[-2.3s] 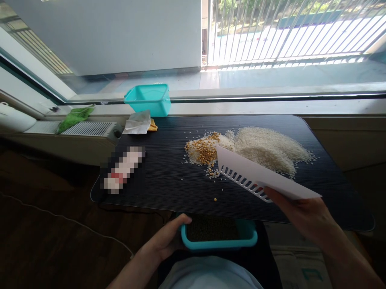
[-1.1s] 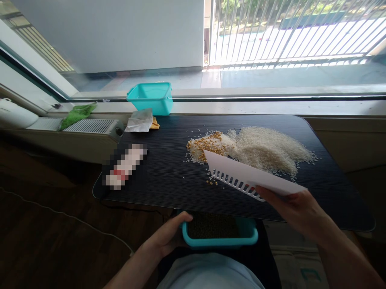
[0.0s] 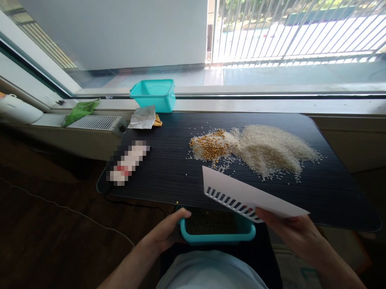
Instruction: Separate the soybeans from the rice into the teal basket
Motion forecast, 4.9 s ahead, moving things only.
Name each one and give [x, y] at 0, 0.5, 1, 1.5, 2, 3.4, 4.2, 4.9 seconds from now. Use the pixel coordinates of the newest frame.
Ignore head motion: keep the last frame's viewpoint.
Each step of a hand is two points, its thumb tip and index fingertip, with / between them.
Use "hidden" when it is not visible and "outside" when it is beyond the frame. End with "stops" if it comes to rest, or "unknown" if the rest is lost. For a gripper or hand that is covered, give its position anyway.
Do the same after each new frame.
white slotted plastic scraper: [246, 197] [183, 188] [240, 182] [280, 163] [250, 164] [221, 182] [247, 168] [243, 166]
teal basket containing soybeans: [217, 226] [183, 219] [199, 223] [217, 227] [220, 227] [206, 225] [218, 227] [217, 226]
left hand: [190, 211]/[196, 214] [160, 210]/[168, 211] [174, 209]/[181, 211] [192, 210]/[195, 214] [193, 210]/[198, 213] [180, 211]/[188, 213] [190, 212]/[196, 215] [190, 213]/[195, 214]
right hand: [254, 210]/[249, 201] [197, 199]/[193, 205] [240, 200]/[237, 193] [277, 177]/[274, 179] [254, 175]/[251, 170] [233, 194]/[226, 192] [255, 177]/[249, 172] [250, 176]/[245, 170]

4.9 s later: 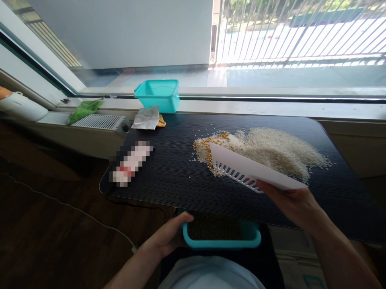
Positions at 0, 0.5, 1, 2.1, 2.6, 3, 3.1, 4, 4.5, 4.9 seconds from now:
white slotted plastic scraper: [249, 170] [240, 165] [236, 176] hidden [258, 180] [253, 176] [257, 181] [254, 191] [222, 216] [259, 172]
teal basket containing soybeans: [221, 231] [218, 230] [211, 227] [198, 223] [215, 230] [215, 230] [216, 230] [214, 230] [204, 228] [216, 230]
left hand: [193, 216]/[198, 218] [191, 215]/[196, 217] [185, 213]/[191, 215] [174, 214]/[180, 215] [188, 217]/[193, 218] [189, 217]/[194, 218] [189, 216]/[194, 218] [187, 216]/[193, 218] [178, 217]/[185, 218] [189, 216]/[194, 218]
right hand: [257, 182]/[251, 175] [247, 177]/[242, 170] [246, 187]/[240, 183] unknown

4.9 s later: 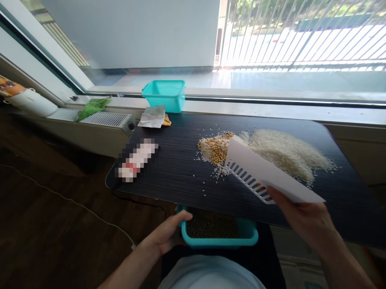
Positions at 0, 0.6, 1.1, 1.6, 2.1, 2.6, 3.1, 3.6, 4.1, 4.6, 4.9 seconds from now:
white slotted plastic scraper: [264, 173] [252, 169] [253, 170] [247, 167] [246, 178] [212, 190] [187, 193] [176, 197] [242, 183] [292, 173] [283, 170]
teal basket containing soybeans: [218, 229] [217, 228] [214, 226] [212, 225] [209, 224] [200, 220] [177, 215] [163, 215] [203, 224] [222, 231] [231, 234]
left hand: [192, 214]/[197, 216] [191, 213]/[196, 215] [189, 212]/[194, 214] [186, 212]/[191, 213] [184, 210]/[189, 213] [175, 210]/[183, 213] [155, 208]/[163, 211] [144, 212]/[151, 213] [179, 212]/[183, 215] [197, 213]/[202, 216] [204, 215]/[209, 217]
right hand: [268, 189]/[265, 184] [256, 181]/[253, 177] [257, 184]/[252, 178] [250, 183]/[247, 177] [252, 192]/[247, 186] [223, 204]/[216, 199] [197, 205]/[191, 202] [184, 211]/[172, 205] [241, 203]/[238, 193] [288, 188]/[284, 188] [282, 187]/[277, 184]

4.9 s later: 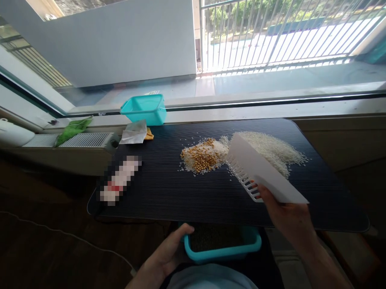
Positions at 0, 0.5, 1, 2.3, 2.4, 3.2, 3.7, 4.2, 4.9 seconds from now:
white slotted plastic scraper: [258, 170] [242, 169] [235, 175] [195, 196] [201, 195] [239, 174] [237, 182] [231, 188] [209, 212]
teal basket containing soybeans: [221, 242] [222, 241] [212, 239] [176, 236] [182, 237] [213, 240] [213, 240] [211, 239] [195, 236]
left hand: [193, 226]/[199, 227] [193, 227]/[199, 227] [185, 227]/[191, 226] [153, 232]/[156, 232] [159, 232]/[161, 232] [186, 229]/[191, 229] [184, 228]/[191, 227] [182, 229]/[189, 229] [168, 230]/[176, 229]
right hand: [259, 187]/[256, 184] [247, 185]/[242, 179] [242, 189]/[237, 183] [205, 206]/[199, 203] [212, 205]/[206, 200] [246, 184]/[243, 178] [243, 192]/[238, 185] [238, 202]/[234, 196] [218, 216]/[210, 215]

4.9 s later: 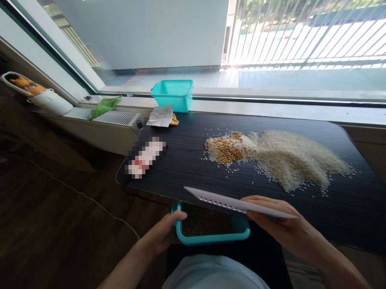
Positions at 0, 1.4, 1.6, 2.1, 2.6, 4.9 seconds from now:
white slotted plastic scraper: [236, 205] [254, 174] [259, 176] [253, 181] hidden hidden
teal basket containing soybeans: [212, 225] [226, 230] [227, 229] [225, 229] [229, 231] [253, 240]
left hand: [186, 214]/[192, 215] [200, 214]/[204, 215] [200, 214]/[204, 215] [198, 213]/[203, 216] [201, 214]/[208, 219] [219, 220]/[225, 221]
right hand: [248, 210]/[237, 208] [262, 183]/[253, 178] [267, 188]/[259, 182] [262, 192]/[254, 189] unknown

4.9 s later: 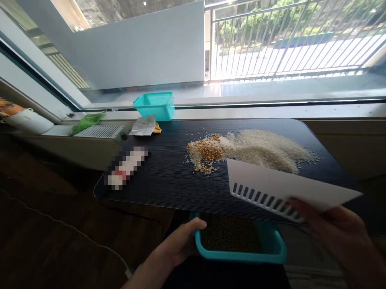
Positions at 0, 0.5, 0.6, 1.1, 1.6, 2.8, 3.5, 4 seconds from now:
white slotted plastic scraper: hidden [238, 161] [243, 161] [238, 157] [228, 158] [225, 157] [217, 157] [199, 163]
teal basket containing soybeans: [238, 238] [206, 225] [205, 225] [209, 224] [204, 219] [199, 215] stops
left hand: [204, 222]/[211, 223] [181, 218]/[186, 219] [179, 217]/[185, 217] [182, 215]/[191, 214] [178, 213]/[186, 210] [173, 209]/[182, 206] stops

